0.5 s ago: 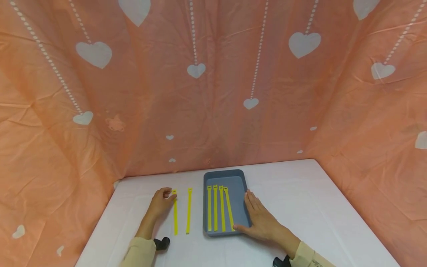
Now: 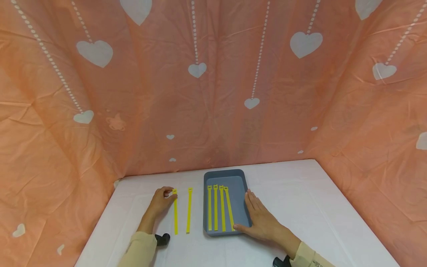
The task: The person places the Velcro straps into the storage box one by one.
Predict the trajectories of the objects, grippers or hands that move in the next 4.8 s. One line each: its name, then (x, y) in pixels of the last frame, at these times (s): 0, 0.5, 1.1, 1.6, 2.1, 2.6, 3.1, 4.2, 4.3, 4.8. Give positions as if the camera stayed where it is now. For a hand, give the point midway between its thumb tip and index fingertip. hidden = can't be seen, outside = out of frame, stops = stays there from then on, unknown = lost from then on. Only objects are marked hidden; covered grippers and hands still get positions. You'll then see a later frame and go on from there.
yellow Velcro strap: (176, 212) (176, 212) (176, 211) (175, 212) (177, 212) (175, 210) (177, 202) (196, 194) (199, 194) (215, 194)
left hand: (172, 193) (172, 195) (171, 197) (170, 196) (169, 196) (168, 191) (170, 184) (188, 175) (191, 174) (205, 176)

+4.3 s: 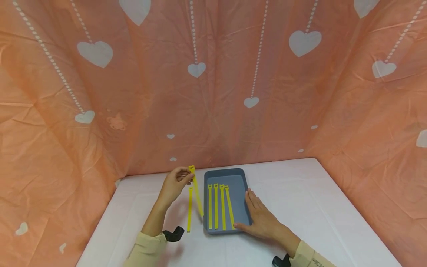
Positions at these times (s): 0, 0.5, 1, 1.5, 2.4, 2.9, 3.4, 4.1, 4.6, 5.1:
yellow Velcro strap: (197, 192) (213, 192) (221, 193) (229, 196) (235, 199) (235, 201) stops
left hand: (191, 173) (205, 175) (214, 176) (222, 179) (230, 185) (231, 187) stops

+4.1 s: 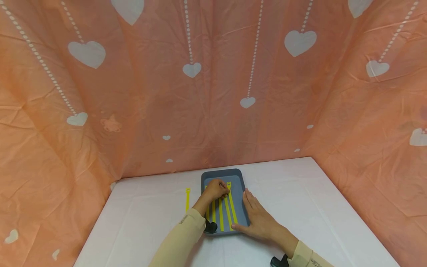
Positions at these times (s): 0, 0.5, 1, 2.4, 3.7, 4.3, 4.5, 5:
left hand: (226, 191) (226, 190) (226, 189) (195, 182) (184, 190) stops

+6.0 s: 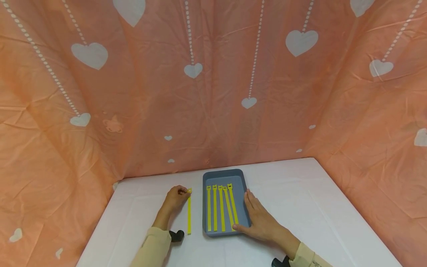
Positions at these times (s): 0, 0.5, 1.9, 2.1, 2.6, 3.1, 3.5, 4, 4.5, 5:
yellow Velcro strap: (189, 211) (190, 212) (187, 202) (187, 198) (189, 188) (199, 185) (211, 187) (221, 191) (231, 193) (236, 195)
left hand: (185, 194) (185, 194) (182, 181) (182, 178) (182, 168) (191, 166) (202, 168) (213, 172) (222, 173) (228, 176)

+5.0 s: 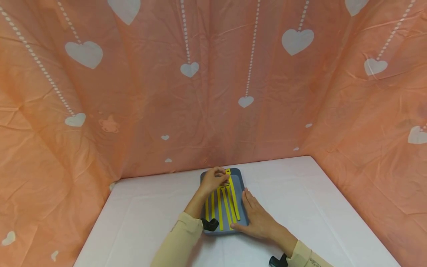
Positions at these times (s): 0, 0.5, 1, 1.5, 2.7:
yellow Velcro strap: (234, 194) (237, 199) (238, 202) stops
left hand: (226, 175) (230, 180) (231, 183) stops

